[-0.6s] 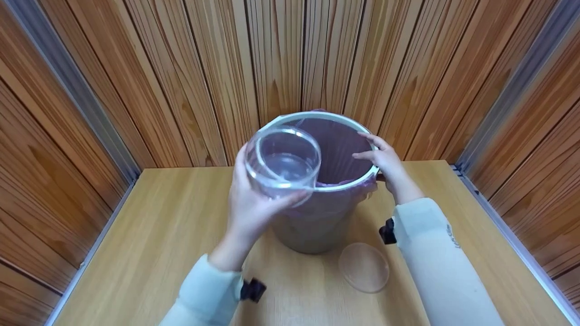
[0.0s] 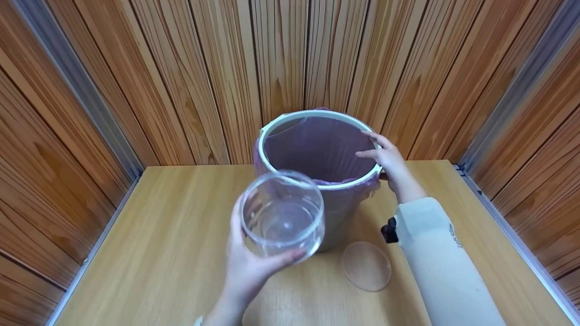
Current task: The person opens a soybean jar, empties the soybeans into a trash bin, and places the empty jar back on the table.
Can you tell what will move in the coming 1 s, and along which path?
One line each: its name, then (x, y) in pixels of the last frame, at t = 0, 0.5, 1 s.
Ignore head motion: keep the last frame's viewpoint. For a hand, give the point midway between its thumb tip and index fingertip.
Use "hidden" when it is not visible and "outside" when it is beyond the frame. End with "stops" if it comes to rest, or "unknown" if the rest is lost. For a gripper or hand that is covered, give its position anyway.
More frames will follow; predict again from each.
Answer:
clear plastic jar: (283, 216) (280, 249) (288, 281)
left hand: (279, 219) (277, 252) (288, 282)

